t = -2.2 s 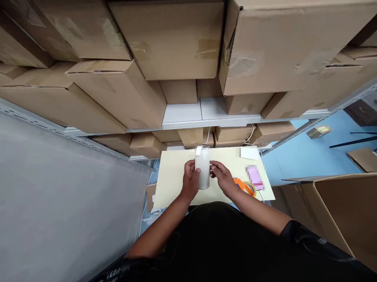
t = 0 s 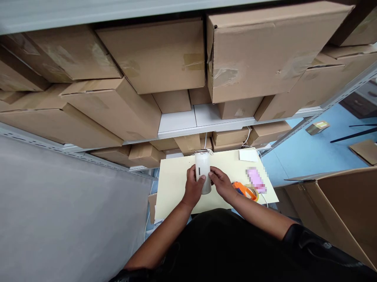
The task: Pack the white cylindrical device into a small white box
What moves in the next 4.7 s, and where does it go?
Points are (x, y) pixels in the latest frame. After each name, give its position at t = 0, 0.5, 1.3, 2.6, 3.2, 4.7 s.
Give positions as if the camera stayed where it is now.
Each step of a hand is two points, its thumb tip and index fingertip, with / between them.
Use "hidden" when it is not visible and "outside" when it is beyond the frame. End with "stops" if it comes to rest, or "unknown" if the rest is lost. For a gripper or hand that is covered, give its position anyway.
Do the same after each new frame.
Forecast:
left hand: (204, 176)/(198, 166) (202, 175)/(197, 167) (201, 172)/(199, 167) (199, 173)/(194, 165) (196, 172)/(194, 166) (198, 174)/(194, 167)

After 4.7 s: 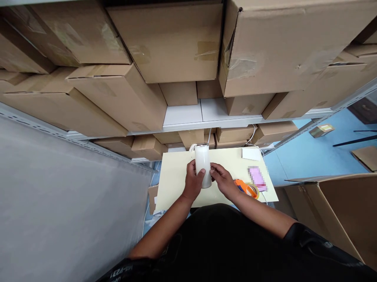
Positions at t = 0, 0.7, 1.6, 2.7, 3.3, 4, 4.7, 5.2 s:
left hand: (203, 169)/(198, 162) (204, 168)/(199, 161) (204, 169)/(200, 160) (203, 171)/(198, 162) (202, 169)/(199, 162) (202, 164)/(203, 156) (197, 174)/(198, 168) (199, 171)/(198, 167)
right hand: (211, 170)/(207, 164) (212, 170)/(209, 163) (214, 172)/(210, 165) (212, 174)/(207, 167) (212, 171)/(208, 164) (207, 168)/(207, 156) (203, 172)/(206, 161) (207, 171)/(208, 160)

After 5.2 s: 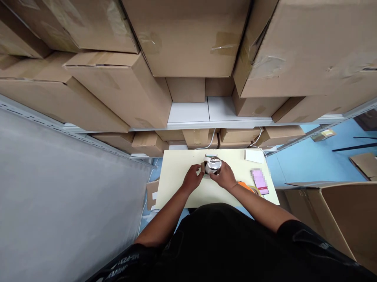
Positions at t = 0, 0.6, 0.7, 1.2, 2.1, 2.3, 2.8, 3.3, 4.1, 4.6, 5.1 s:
white cylindrical device: (213, 166) (210, 170) (209, 170) (209, 171) (209, 173) (209, 173) hidden hidden hidden hidden hidden
left hand: (203, 172)/(202, 167) (210, 177)/(200, 158) (209, 178)/(204, 161) (209, 177)/(206, 164) (202, 175)/(204, 166) (204, 176)/(208, 172) (205, 179)/(209, 175) (207, 177)/(208, 175) (205, 175)/(204, 166) (204, 174)/(206, 169) (205, 175)/(206, 170)
right hand: (211, 173)/(213, 162) (210, 178)/(210, 167) (211, 178)/(211, 167) (209, 177)/(211, 166) (213, 176)/(217, 168) (213, 178)/(215, 167) (213, 180)/(210, 173) (213, 175)/(211, 167) (211, 176)/(207, 173) stops

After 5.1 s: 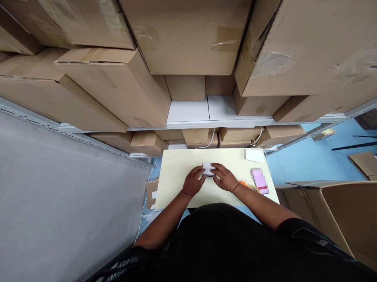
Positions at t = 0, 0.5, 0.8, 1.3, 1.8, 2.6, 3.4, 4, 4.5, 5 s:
small white box with green and pink print: (208, 169) (208, 170) (208, 169) (208, 169) (208, 169) (207, 170) (208, 170) (178, 158) (171, 154) (171, 154)
left hand: (205, 176)/(206, 170) (205, 178)/(207, 173) (205, 175)/(207, 172) (206, 175)/(207, 172) (208, 176)/(210, 173) (205, 177)/(209, 177) (204, 178)/(200, 165) (177, 168)/(174, 159) (168, 166)/(165, 158) (175, 193)/(177, 191)
right hand: (214, 176)/(209, 172) (213, 177)/(209, 175) (212, 176)/(209, 173) (213, 177)/(209, 172) (214, 176)/(210, 172) (212, 177)/(209, 174) (214, 177)/(213, 164) (183, 171)/(182, 157) (177, 171)/(178, 158) (238, 198)/(237, 190)

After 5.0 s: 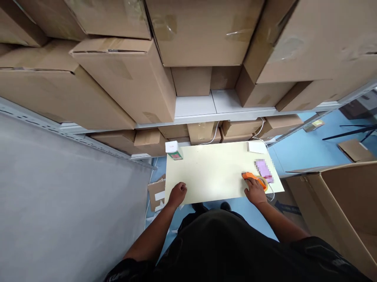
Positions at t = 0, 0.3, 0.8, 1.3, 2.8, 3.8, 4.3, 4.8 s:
left hand: (185, 188)/(186, 186) (202, 198)/(203, 195) (217, 247)/(217, 243) outside unknown
right hand: (247, 187)/(245, 180) (250, 190)/(247, 183) (249, 207)/(244, 200) (227, 266)/(221, 259) outside unknown

